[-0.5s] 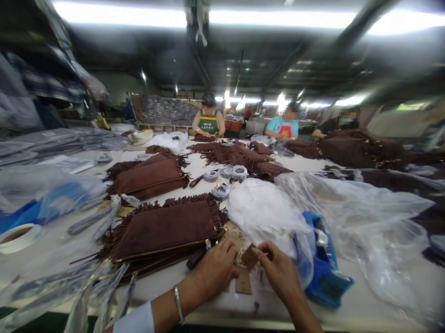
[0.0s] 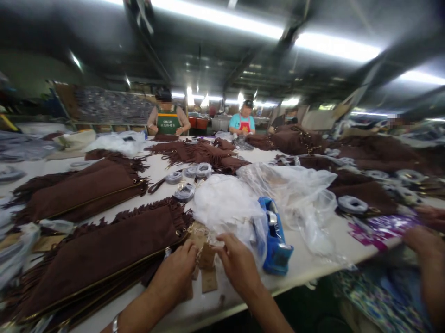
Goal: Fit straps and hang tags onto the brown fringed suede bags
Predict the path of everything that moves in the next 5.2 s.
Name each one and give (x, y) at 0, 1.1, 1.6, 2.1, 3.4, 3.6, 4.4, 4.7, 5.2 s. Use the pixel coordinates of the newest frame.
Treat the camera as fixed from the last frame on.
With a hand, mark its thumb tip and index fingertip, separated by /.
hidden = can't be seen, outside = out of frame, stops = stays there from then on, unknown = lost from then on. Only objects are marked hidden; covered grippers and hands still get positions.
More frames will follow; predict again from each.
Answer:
brown fringed suede bag: (104, 254) (104, 254) (104, 254) (104, 254) (93, 253) (104, 246) (118, 231) (121, 228) (114, 229)
left hand: (185, 262)/(197, 253) (231, 255)/(229, 259) (227, 251)/(228, 254) (200, 276)/(208, 266) (71, 307)/(77, 289) (76, 282)/(83, 272) (53, 275)/(73, 254) (52, 275)/(73, 252) (46, 279)/(67, 257)
right hand: (221, 246)/(217, 240) (244, 274)/(251, 287) unknown

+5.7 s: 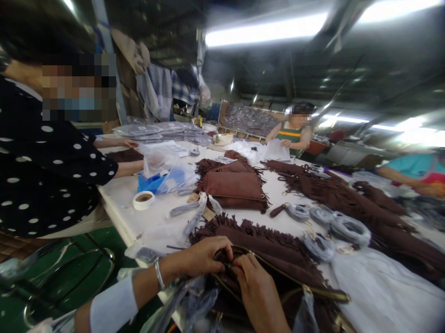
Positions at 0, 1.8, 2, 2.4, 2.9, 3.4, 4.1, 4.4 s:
brown fringed suede bag: (268, 257) (278, 269) (275, 265) (272, 262) (269, 271) (271, 271) (266, 268) (271, 269)
coiled wrapped strap with metal clasps: (319, 246) (319, 246) (319, 246) (327, 246) (252, 244) (235, 253) (210, 264) (209, 266)
right hand: (242, 267)/(234, 272) (233, 274)/(237, 285) unknown

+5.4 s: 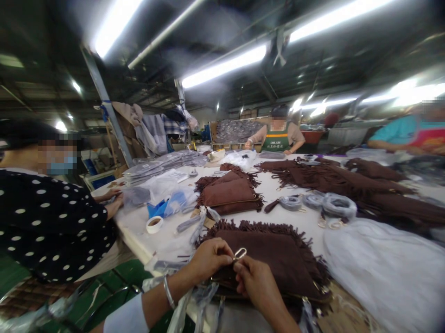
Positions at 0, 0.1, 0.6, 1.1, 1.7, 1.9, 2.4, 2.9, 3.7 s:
coiled wrapped strap with metal clasps: (211, 262) (211, 262) (202, 258) (199, 257) (198, 261) stops
left hand: (229, 261)/(233, 260) (232, 260)/(233, 259) (234, 256)/(236, 259) (233, 259)/(236, 257) (234, 260)/(239, 264) (233, 260)/(238, 264) (233, 259)/(238, 264) (234, 262)/(238, 266) (236, 269)/(239, 272)
right hand: (239, 265)/(237, 277) (239, 265)/(237, 277) (242, 258)/(241, 265) (244, 258)/(243, 260) (243, 262)/(243, 266) (241, 263)/(242, 268) (242, 261)/(242, 267) (240, 265)/(243, 270) (239, 268)/(247, 270)

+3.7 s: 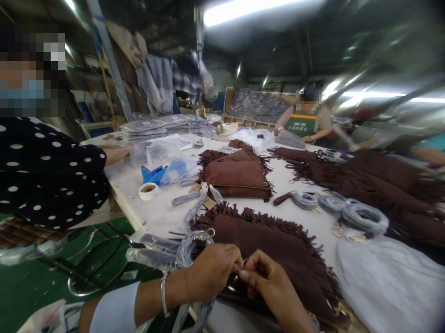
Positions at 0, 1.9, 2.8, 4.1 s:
brown fringed suede bag: (264, 252) (268, 263) (259, 249) (256, 252)
coiled wrapped strap with metal clasps: (193, 252) outside hidden hidden
left hand: (235, 267)/(239, 271) (232, 264)/(234, 265) (228, 279)/(246, 280) (309, 296)/(336, 305)
right hand: (242, 271)/(250, 275) outside (275, 282)/(272, 269) outside

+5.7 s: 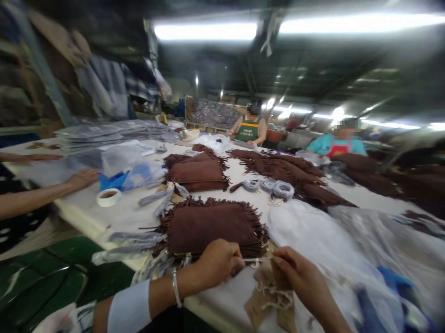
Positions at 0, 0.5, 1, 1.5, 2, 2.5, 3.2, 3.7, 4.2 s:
brown fringed suede bag: (211, 228) (211, 228) (208, 225) (214, 227) (215, 225) (212, 222) (208, 219) (209, 216) (211, 216)
brown cardboard hang tag with string: (280, 273) (207, 264) (208, 249) (186, 254) hidden hidden hidden hidden hidden
left hand: (242, 265)/(241, 270) (202, 259)/(202, 255) (158, 260)/(162, 255) (155, 258)/(161, 258) (154, 258)/(163, 254) (155, 257)/(163, 254) (156, 253)/(162, 252) (158, 252)/(162, 252) (159, 256)/(164, 255)

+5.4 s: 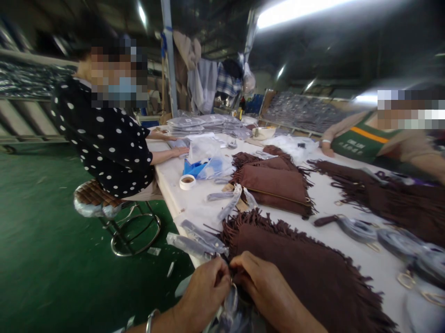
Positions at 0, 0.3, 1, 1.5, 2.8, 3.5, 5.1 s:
brown fringed suede bag: (302, 273) (304, 272) (303, 274) (303, 274) (303, 274) (303, 274) (302, 286)
brown cardboard hang tag with string: hidden hidden hidden (248, 309) (233, 281) (230, 276) hidden
left hand: (226, 279)/(227, 284) (223, 271)/(222, 281) (229, 248)/(229, 257) (233, 268)/(230, 272) (211, 266)/(213, 273) (225, 279)/(225, 274) (258, 298)/(279, 299)
right hand: (243, 276)/(233, 275) (245, 273)/(236, 279) (235, 268)/(233, 275) (238, 264)/(235, 268) (241, 286)/(236, 293) (231, 276)/(228, 271) (254, 317)/(249, 327)

